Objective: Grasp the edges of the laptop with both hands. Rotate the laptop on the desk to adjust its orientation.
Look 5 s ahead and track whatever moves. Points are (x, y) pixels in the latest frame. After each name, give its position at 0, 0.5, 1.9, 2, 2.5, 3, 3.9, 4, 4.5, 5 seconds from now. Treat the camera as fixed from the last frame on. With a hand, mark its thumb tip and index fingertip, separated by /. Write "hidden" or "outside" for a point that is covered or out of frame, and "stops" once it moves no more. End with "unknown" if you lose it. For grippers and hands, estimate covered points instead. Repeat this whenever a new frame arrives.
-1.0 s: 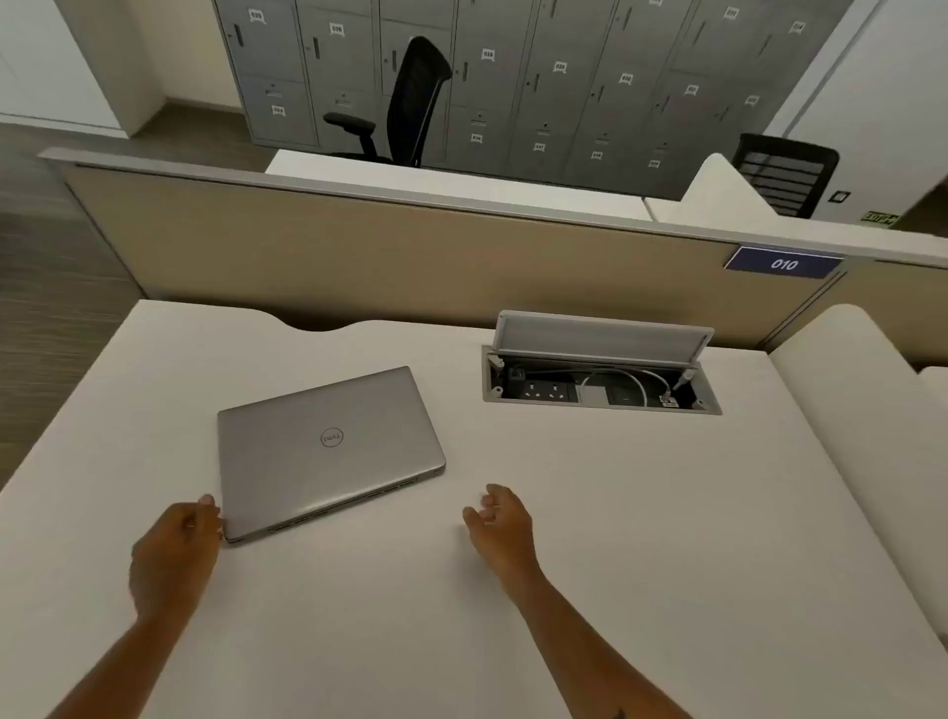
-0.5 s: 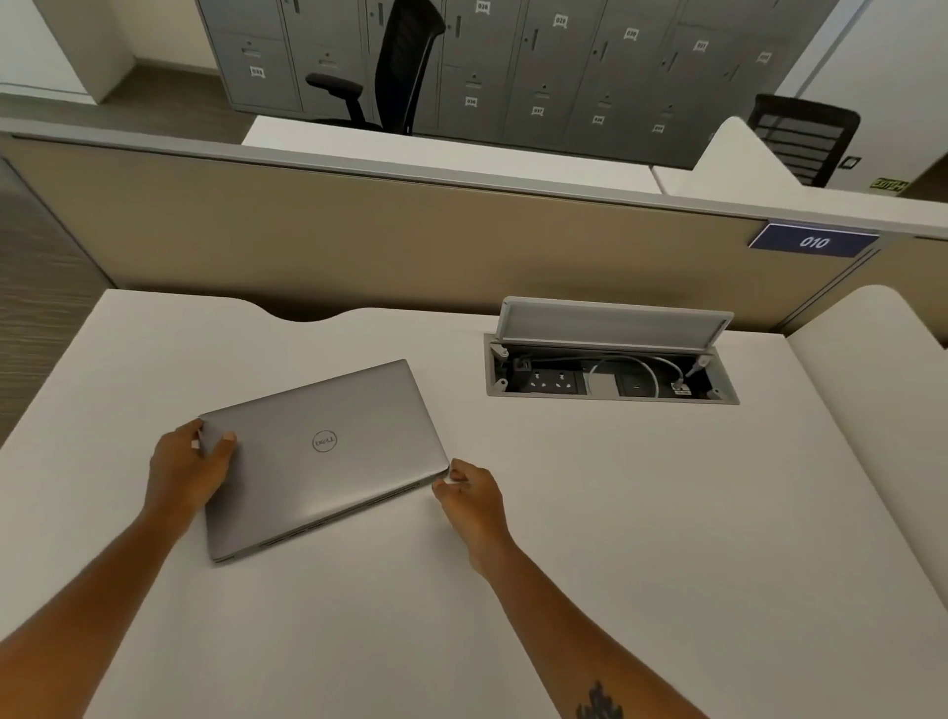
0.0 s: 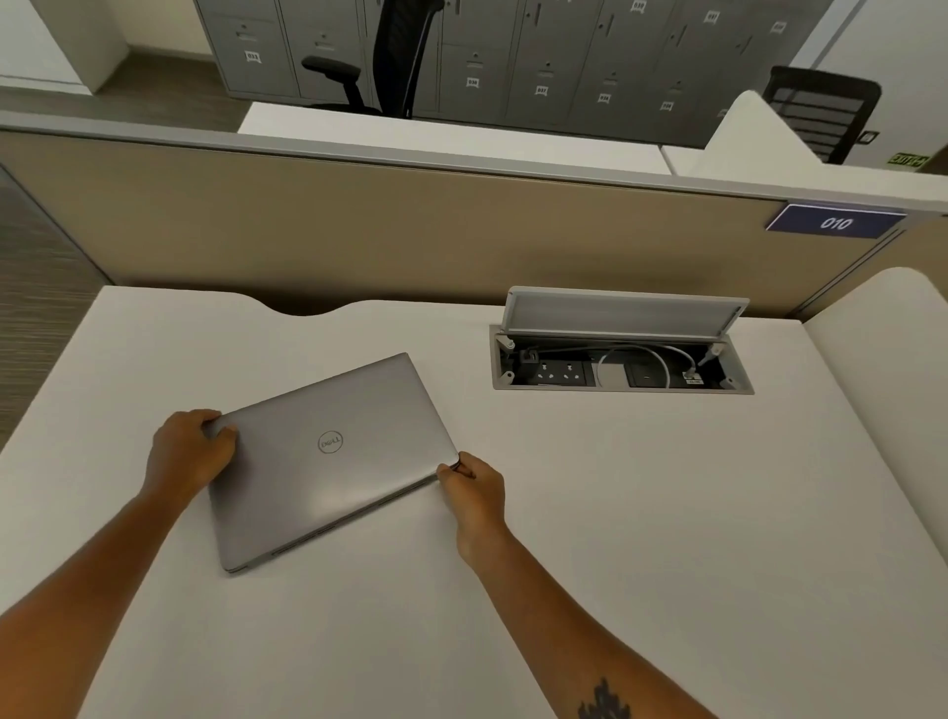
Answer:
silver Dell laptop: (329, 454) (333, 494) (344, 520) (346, 521) (372, 533) (410, 545) (417, 545) (417, 545) (420, 547) (434, 553)
left hand: (228, 431)/(216, 420) (215, 503)/(213, 504) (303, 461)/(304, 483) (298, 459)/(297, 492) (282, 490)/(302, 521) (311, 547)/(352, 560) (319, 441)/(319, 472) (329, 441)/(313, 482) (333, 450)/(322, 495) (318, 508)/(316, 549)
right hand: (445, 482)/(453, 484) (455, 466)/(463, 473) (410, 551)/(418, 551) (411, 548)/(424, 550) (447, 530)/(466, 530) (470, 492)/(483, 490) (515, 557)/(514, 549) (524, 569)/(526, 562) (537, 582)/(556, 594) (557, 515)/(571, 530)

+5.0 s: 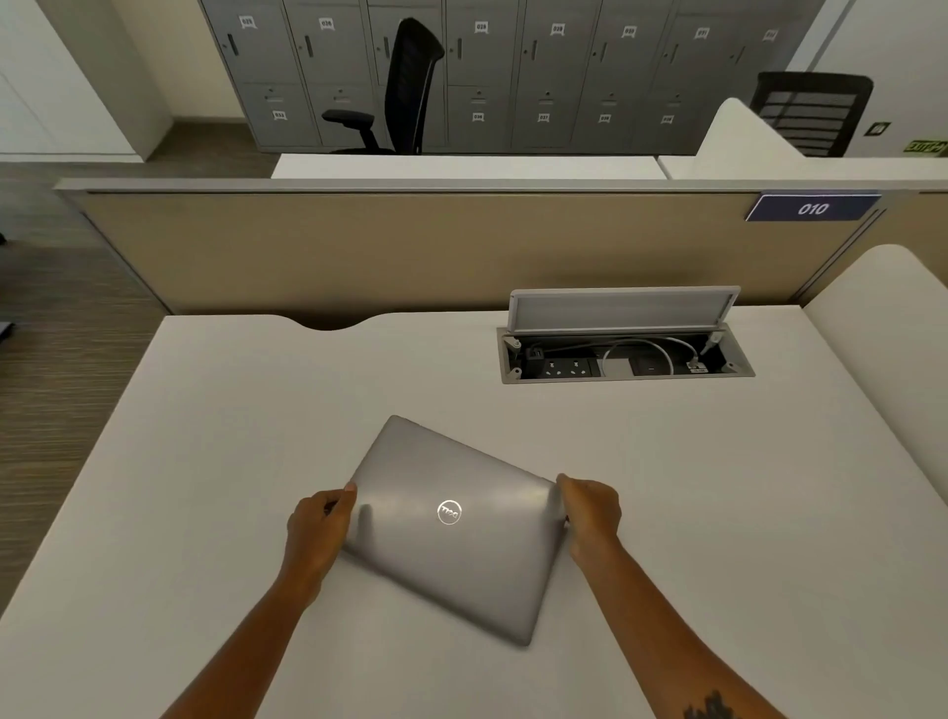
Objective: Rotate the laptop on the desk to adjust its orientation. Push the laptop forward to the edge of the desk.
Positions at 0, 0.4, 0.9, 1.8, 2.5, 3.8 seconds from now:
silver Dell laptop: (450, 522) (459, 526) (460, 526) (499, 484) (499, 461) (500, 459)
left hand: (348, 487)/(348, 524) (351, 515)/(355, 540) (369, 471)/(372, 496) (370, 441)/(418, 459) (377, 423)/(418, 442) (373, 421)/(424, 438)
right hand: (563, 489)/(574, 500) (564, 478)/(571, 485) (562, 531)/(558, 532) (595, 458)/(593, 484) (593, 428)/(591, 447) (593, 429)/(587, 445)

